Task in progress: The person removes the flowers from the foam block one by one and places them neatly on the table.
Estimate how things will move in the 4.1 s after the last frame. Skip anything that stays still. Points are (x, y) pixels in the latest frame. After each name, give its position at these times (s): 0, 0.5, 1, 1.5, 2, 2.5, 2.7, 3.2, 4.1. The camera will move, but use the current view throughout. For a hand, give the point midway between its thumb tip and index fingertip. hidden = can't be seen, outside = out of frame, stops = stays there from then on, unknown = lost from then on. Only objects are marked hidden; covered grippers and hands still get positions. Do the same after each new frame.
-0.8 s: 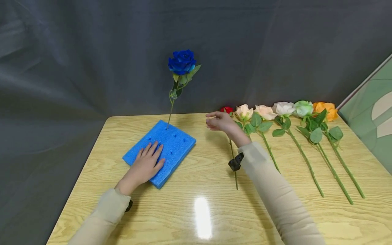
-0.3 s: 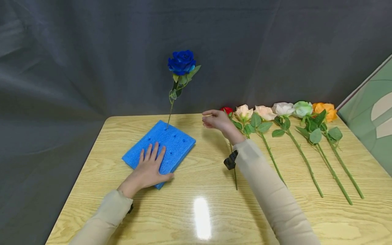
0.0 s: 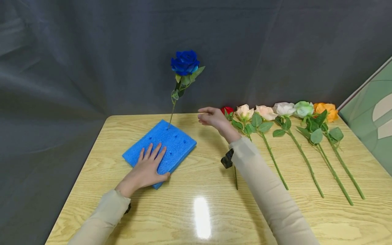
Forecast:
blue rose: (182, 80) (186, 85) (186, 85) (186, 85) (186, 85) (191, 91) (194, 92) (195, 91) (217, 82)
right hand: (203, 113) (197, 116) (189, 119) (183, 118) (178, 117) (180, 117) (181, 116) (182, 115) (202, 108)

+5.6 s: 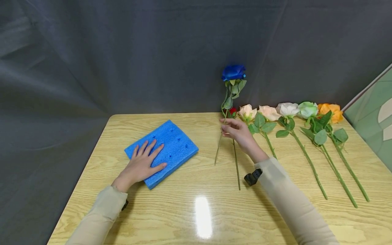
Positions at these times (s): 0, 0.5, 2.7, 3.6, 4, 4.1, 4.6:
blue rose: (229, 99) (228, 107) (216, 126) (216, 128) (215, 129) (215, 129) hidden
right hand: (226, 123) (227, 131) (219, 145) stops

